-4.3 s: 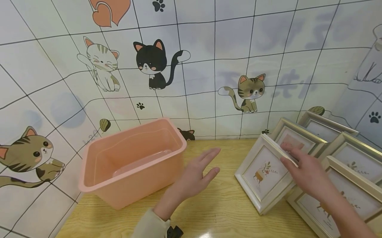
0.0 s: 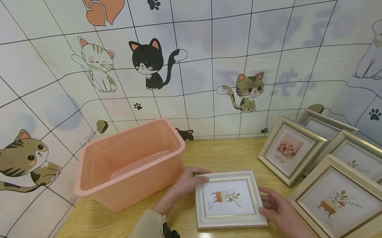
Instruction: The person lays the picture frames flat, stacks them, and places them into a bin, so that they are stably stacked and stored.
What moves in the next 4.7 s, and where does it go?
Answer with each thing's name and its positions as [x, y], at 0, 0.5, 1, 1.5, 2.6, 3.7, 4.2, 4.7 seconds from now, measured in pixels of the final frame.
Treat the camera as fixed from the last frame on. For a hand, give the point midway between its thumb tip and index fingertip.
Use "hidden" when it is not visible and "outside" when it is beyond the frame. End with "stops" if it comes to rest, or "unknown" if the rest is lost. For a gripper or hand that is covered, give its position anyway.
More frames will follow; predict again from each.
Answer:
beige picture frame with plant print: [337, 200] [337, 200] [337, 200] [337, 200] [337, 200] [337, 200] [337, 200] [313, 190]
left hand: [213, 176] [212, 174] [213, 172] [212, 174] [212, 175] [211, 175] [212, 174] [219, 160]
right hand: [260, 199] [259, 199] [259, 197] [259, 197] [276, 184] [356, 168] [355, 172] [341, 163]

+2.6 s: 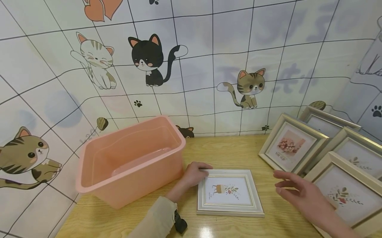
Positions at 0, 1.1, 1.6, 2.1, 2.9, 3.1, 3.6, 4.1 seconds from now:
beige picture frame with plant print: [338, 196] [338, 196] [338, 197] [315, 187] [246, 196] [243, 196] [244, 196] [252, 191]
left hand: [212, 172] [212, 172] [212, 171] [220, 157] [242, 160] [244, 164] [243, 167] [239, 171]
right hand: [277, 181] [358, 165] [357, 169] [342, 160] [270, 169] [267, 169] [269, 170] [280, 168]

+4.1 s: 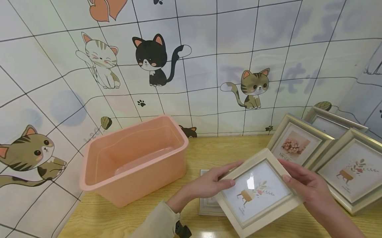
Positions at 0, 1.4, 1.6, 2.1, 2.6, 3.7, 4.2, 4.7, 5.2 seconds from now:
beige picture frame with plant print: [255, 192] [232, 187] [231, 187] stops
left hand: [242, 172] [217, 166] [218, 167] [217, 168] [216, 169] [216, 169] [216, 169] [216, 168] [216, 161]
right hand: [283, 169] [263, 186] [262, 189] [261, 193] [262, 190] [326, 117] [311, 124] [311, 126] [319, 123]

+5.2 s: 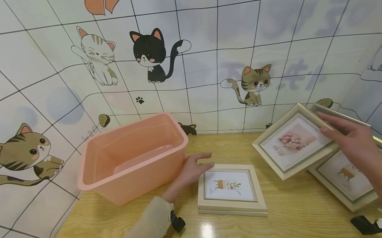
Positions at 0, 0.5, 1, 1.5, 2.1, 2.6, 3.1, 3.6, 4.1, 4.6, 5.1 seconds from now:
gold picture frame with pink flower photo: [294, 141] [275, 156] [251, 177] [241, 183] [244, 183] [249, 179] [250, 170] [238, 169] [231, 177] [230, 180] [231, 182]
left hand: [216, 159] [228, 147] [238, 146] [237, 149] [238, 156] [236, 160] [228, 159] [217, 153] [214, 157] [214, 159] [214, 162]
right hand: [321, 121] [305, 133] [276, 148] [265, 153] [271, 153] [278, 153] [281, 150] [268, 160] [263, 176] [261, 183] [261, 184]

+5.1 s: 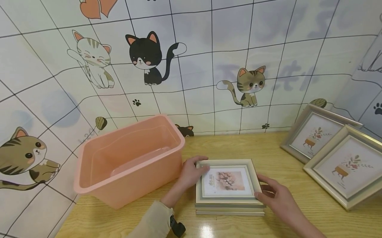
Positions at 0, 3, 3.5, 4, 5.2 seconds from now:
gold picture frame with pink flower photo: [228, 182] [199, 198] stops
gold picture frame with plant print: [348, 166] hidden hidden [307, 172] [246, 191]
left hand: [211, 162] [211, 163] [211, 156] [229, 150] [244, 160]

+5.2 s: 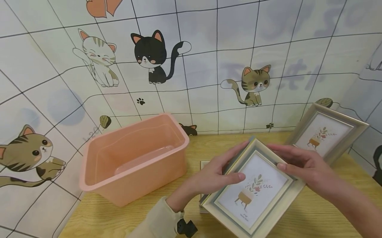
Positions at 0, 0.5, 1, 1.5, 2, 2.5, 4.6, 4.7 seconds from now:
gold picture frame with plant print: [252, 190] [250, 189] [258, 179] [257, 170] [241, 176] [235, 179] [236, 182] [236, 182]
left hand: [250, 159] [247, 160] [240, 163] [230, 156] [217, 153] [214, 156] stops
right hand: [276, 156] [274, 156] [284, 152] [289, 151] [271, 169] [265, 178] unknown

